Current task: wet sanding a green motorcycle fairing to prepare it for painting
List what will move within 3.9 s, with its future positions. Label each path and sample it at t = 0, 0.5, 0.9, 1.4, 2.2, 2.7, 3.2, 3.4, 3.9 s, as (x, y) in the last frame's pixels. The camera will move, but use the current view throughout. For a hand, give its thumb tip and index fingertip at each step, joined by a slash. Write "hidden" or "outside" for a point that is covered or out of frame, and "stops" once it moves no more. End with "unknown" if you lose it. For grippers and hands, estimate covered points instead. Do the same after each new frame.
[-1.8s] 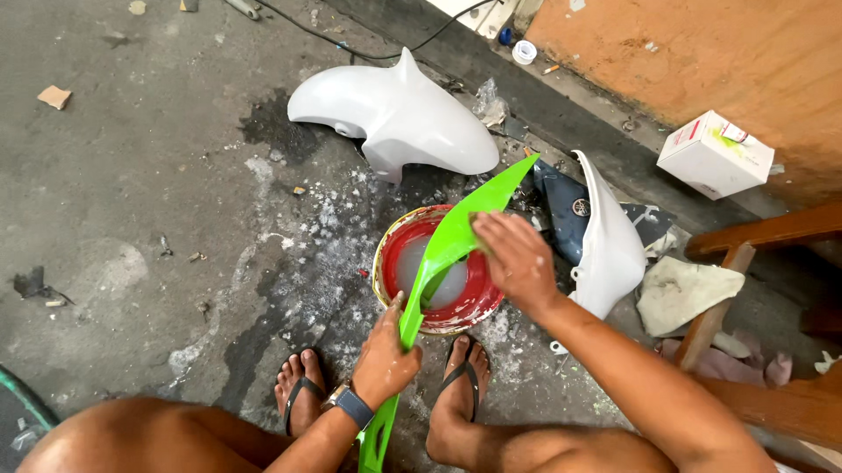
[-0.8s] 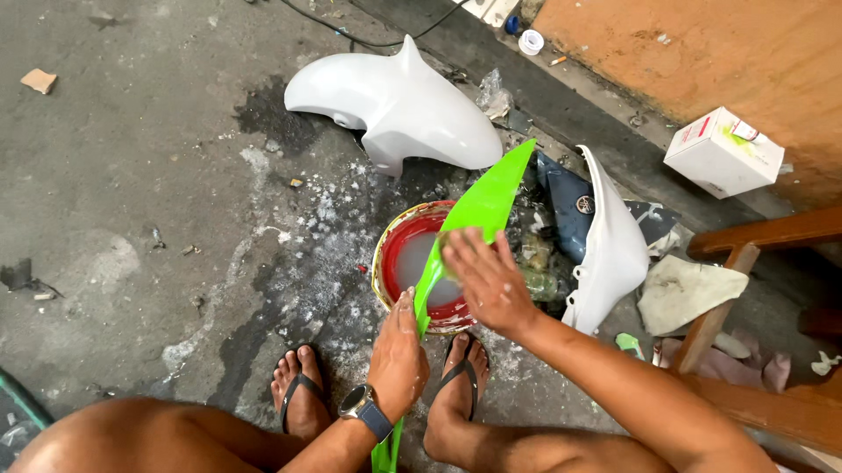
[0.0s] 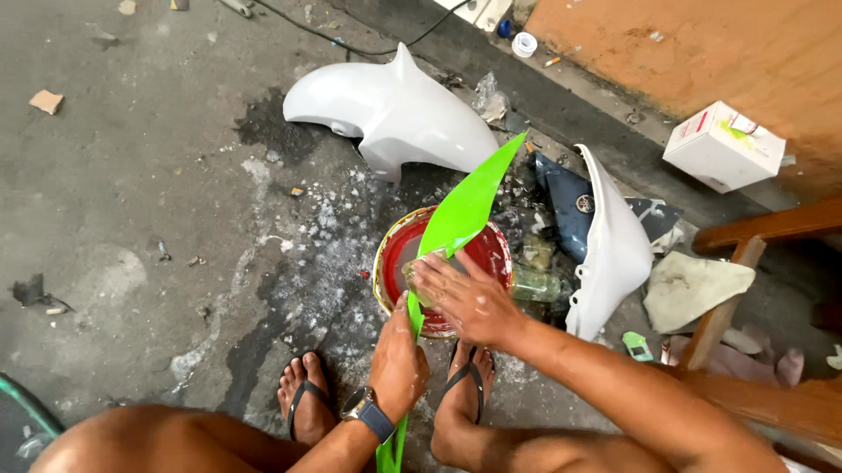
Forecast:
small piece of sandpaper: (413, 272) (475, 212) (463, 217) (428, 257) (424, 262) (470, 218) (413, 271) (477, 216) (442, 253)
right hand: (434, 306)/(413, 281) (490, 244)/(477, 216) (461, 249)/(458, 211) (448, 291)/(428, 261) (451, 290)/(421, 266) (474, 252)/(469, 216) (439, 307)/(416, 278) (487, 250)/(479, 215) (462, 287)/(445, 259)

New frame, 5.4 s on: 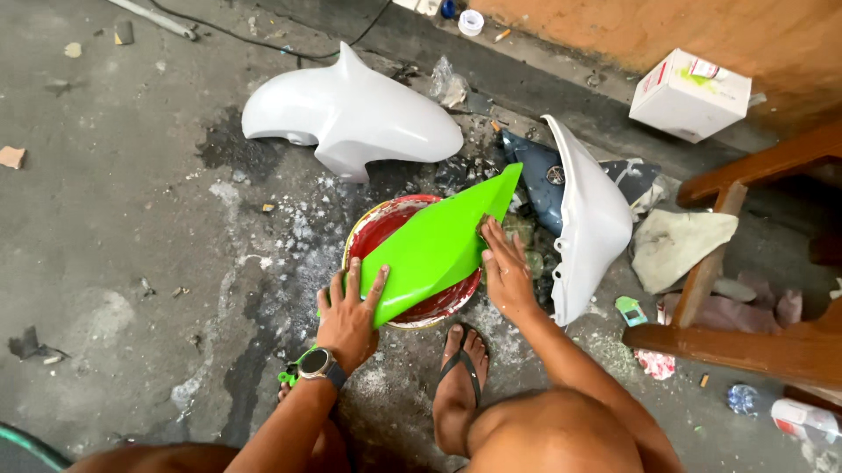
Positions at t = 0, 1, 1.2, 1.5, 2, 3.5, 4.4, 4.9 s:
green motorcycle fairing: (412, 265) (412, 255) (412, 255) (417, 253) (416, 253) (431, 251) (428, 252) (421, 246)
small piece of sandpaper: (485, 226) (467, 197) (463, 189) (460, 246) (462, 218) (481, 178) (464, 238) (458, 206)
left hand: (367, 331)/(385, 268) (404, 342)/(389, 272) (427, 337)/(389, 271) (431, 330)/(394, 263) (429, 340)/(396, 262) (447, 300)/(422, 230) (426, 295)/(422, 229) (428, 312)/(420, 228)
right hand: (487, 250)/(483, 225) (449, 226)/(467, 193) (445, 218)/(463, 185) (439, 293)/(458, 248) (457, 243)/(462, 216) (483, 180)/(479, 174) (440, 259)/(458, 236) (442, 221)/(459, 202)

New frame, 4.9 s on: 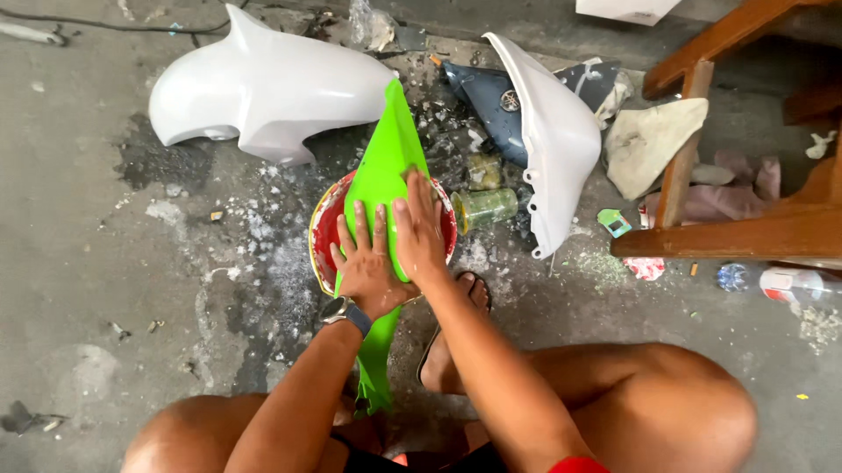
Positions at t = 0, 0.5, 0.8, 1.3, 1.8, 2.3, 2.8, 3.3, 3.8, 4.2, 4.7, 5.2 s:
small piece of sandpaper: (412, 177) (413, 178) (418, 183) (419, 169) (420, 188) (417, 223) (414, 209) (406, 173) (400, 140) (396, 128) (396, 147) (399, 155)
left hand: (414, 291)/(381, 208) (420, 294)/(382, 212) (416, 293)/(384, 210) (422, 291)/(382, 209) (410, 285)/(382, 207) (403, 276)/(381, 208) (409, 276)/(382, 209) (420, 294)/(384, 211) stops
right hand: (397, 200)/(413, 171) (394, 203)/(414, 177) (398, 203)/(418, 177) (405, 186)/(421, 167) (404, 206)/(422, 186) (399, 250)/(418, 227) (399, 232)/(420, 211) (389, 193)/(411, 174) (378, 162)/(405, 144) (375, 155)/(401, 133) (377, 176)/(401, 151) (378, 186)/(406, 163)

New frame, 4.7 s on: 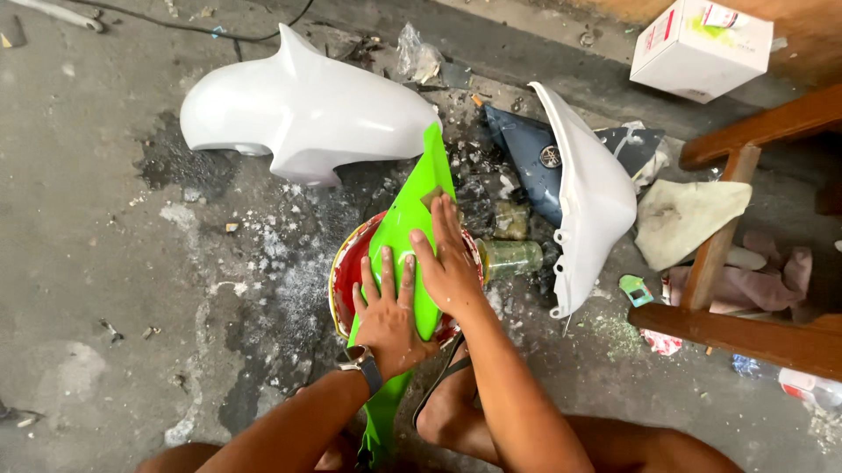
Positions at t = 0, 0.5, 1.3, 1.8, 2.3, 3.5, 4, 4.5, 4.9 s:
small piece of sandpaper: (434, 200) (437, 208) (435, 150) (444, 166) (438, 148) (440, 214) (440, 224) (441, 235) (432, 178)
right hand: (412, 230)/(436, 201) (411, 242)/(439, 214) (406, 173)/(438, 151) (422, 182)/(445, 165) (416, 163)/(438, 148) (418, 248)/(442, 219) (416, 260)/(442, 222) (418, 269)/(443, 234) (418, 199)/(437, 174)

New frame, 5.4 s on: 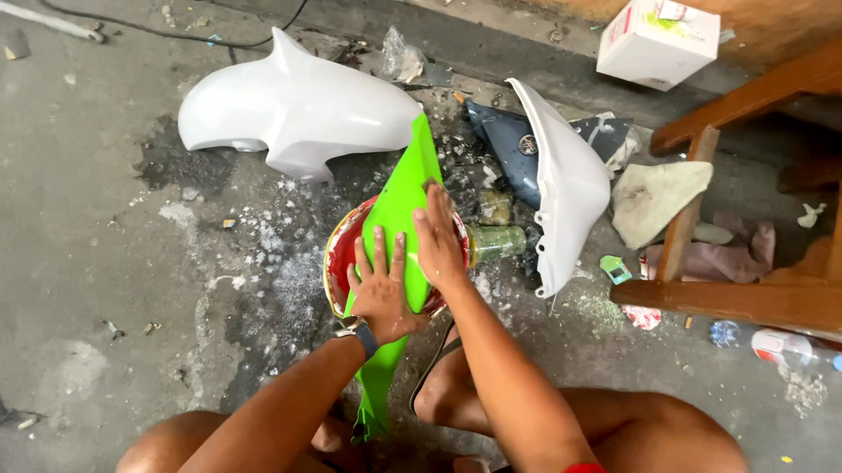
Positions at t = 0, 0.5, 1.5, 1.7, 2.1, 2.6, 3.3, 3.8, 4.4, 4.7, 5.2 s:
small piece of sandpaper: (430, 187) (427, 171) (444, 223) (426, 286) (432, 260) (429, 270) (426, 283) (431, 235) (422, 164) (421, 157) (418, 146)
left hand: (420, 322)/(401, 235) (421, 321)/(394, 230) (405, 333)/(397, 232) (367, 300)/(397, 235) (395, 328)/(396, 236) (387, 329)/(394, 240) (384, 313)/(401, 240) (396, 349)/(401, 243) (418, 349)/(405, 240) (422, 346)/(407, 242) (430, 342)/(408, 242)
right hand: (418, 211)/(433, 188) (422, 189)/(429, 170) (435, 240)/(447, 224) (397, 323)/(426, 292) (407, 293)/(435, 260) (397, 319)/(429, 297) (397, 302)/(430, 275) (402, 262)/(435, 229) (389, 192)/(425, 164) (376, 152)/(414, 123) (375, 157)/(414, 124)

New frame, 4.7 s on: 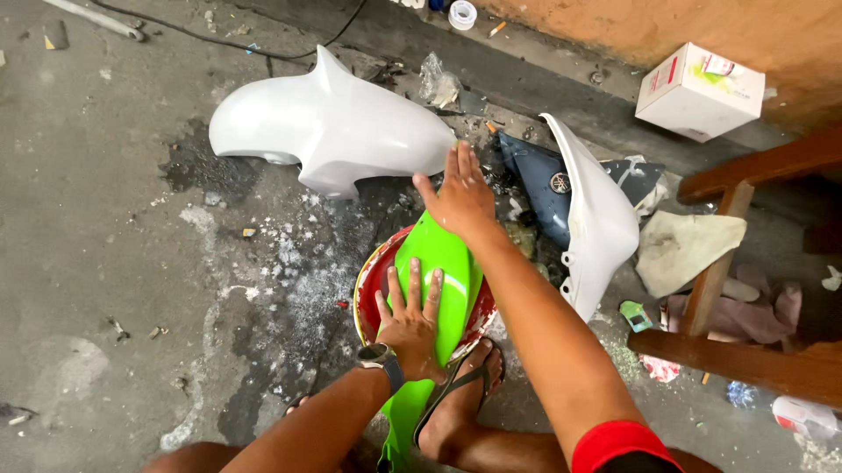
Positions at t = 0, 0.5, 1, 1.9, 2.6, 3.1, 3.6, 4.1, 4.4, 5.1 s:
small piece of sandpaper: (463, 190) (461, 178) (459, 167) hidden (461, 202) (460, 196) (458, 233) (468, 282) (473, 259) (477, 296)
left hand: (443, 384)/(437, 273) (451, 380)/(437, 274) (451, 382)/(438, 273) (449, 387)/(438, 274) (449, 386)/(434, 281) (452, 387)/(438, 287) (437, 338)/(442, 275) (445, 379)/(437, 274) (441, 377)/(434, 270) (428, 376)/(430, 270)
right hand: (416, 180)/(455, 153) (414, 184)/(455, 154) (418, 200)/(456, 169) (435, 164)/(464, 146) (424, 235)/(461, 199) (414, 237)/(454, 199) (409, 284)/(447, 247) (429, 316)/(465, 278) (470, 278)/(472, 253) (464, 308)/(473, 290)

